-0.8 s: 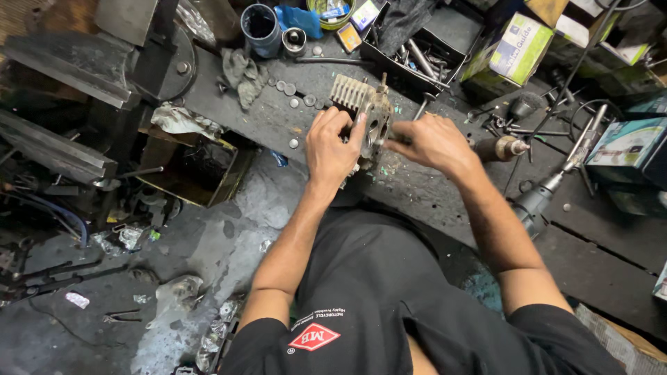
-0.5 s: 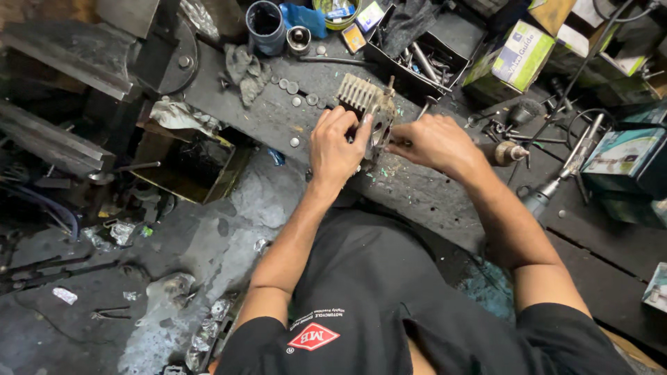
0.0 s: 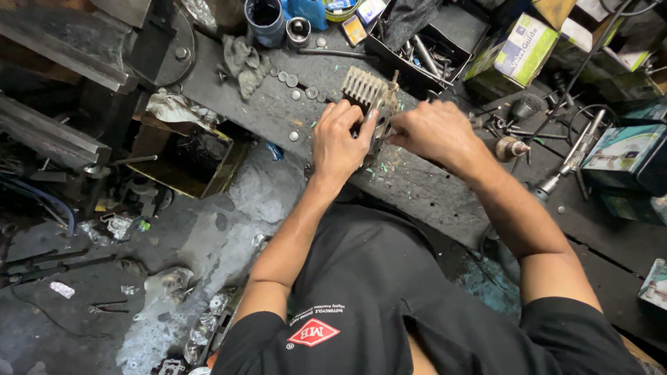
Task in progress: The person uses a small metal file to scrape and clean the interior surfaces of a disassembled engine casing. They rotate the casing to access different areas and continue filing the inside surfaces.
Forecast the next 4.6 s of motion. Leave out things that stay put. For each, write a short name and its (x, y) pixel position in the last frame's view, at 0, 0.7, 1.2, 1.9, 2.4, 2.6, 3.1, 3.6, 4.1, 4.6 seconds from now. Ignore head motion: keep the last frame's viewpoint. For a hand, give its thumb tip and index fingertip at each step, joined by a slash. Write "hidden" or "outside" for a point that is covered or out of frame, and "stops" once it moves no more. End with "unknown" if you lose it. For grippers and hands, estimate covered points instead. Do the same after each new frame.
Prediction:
finned metal engine casing: (370, 109) (372, 110) (368, 106) (362, 104) (358, 108) (365, 111) (379, 110) (377, 117) (326, 117) (361, 131)
small metal file: (391, 135) (396, 141) (391, 142) (389, 133) (383, 133) (387, 142) (389, 144) (398, 149) (439, 151) (445, 143)
left hand: (375, 112)/(357, 126) (372, 111)/(355, 125) (375, 113)/(359, 128) (374, 117)/(357, 130) (369, 118)/(351, 134) (370, 117)/(353, 134) (381, 121)/(361, 135) (380, 124)/(360, 136) (291, 98)/(285, 121) (335, 146)/(332, 121)
right hand: (391, 140)/(404, 131) (394, 137)/(411, 138) (385, 137)/(398, 140) (386, 132)/(403, 140) (381, 136)/(401, 147) (378, 140)/(394, 150) (385, 148)/(399, 148) (385, 151)/(399, 153) (429, 154)/(440, 139) (425, 155)/(449, 134)

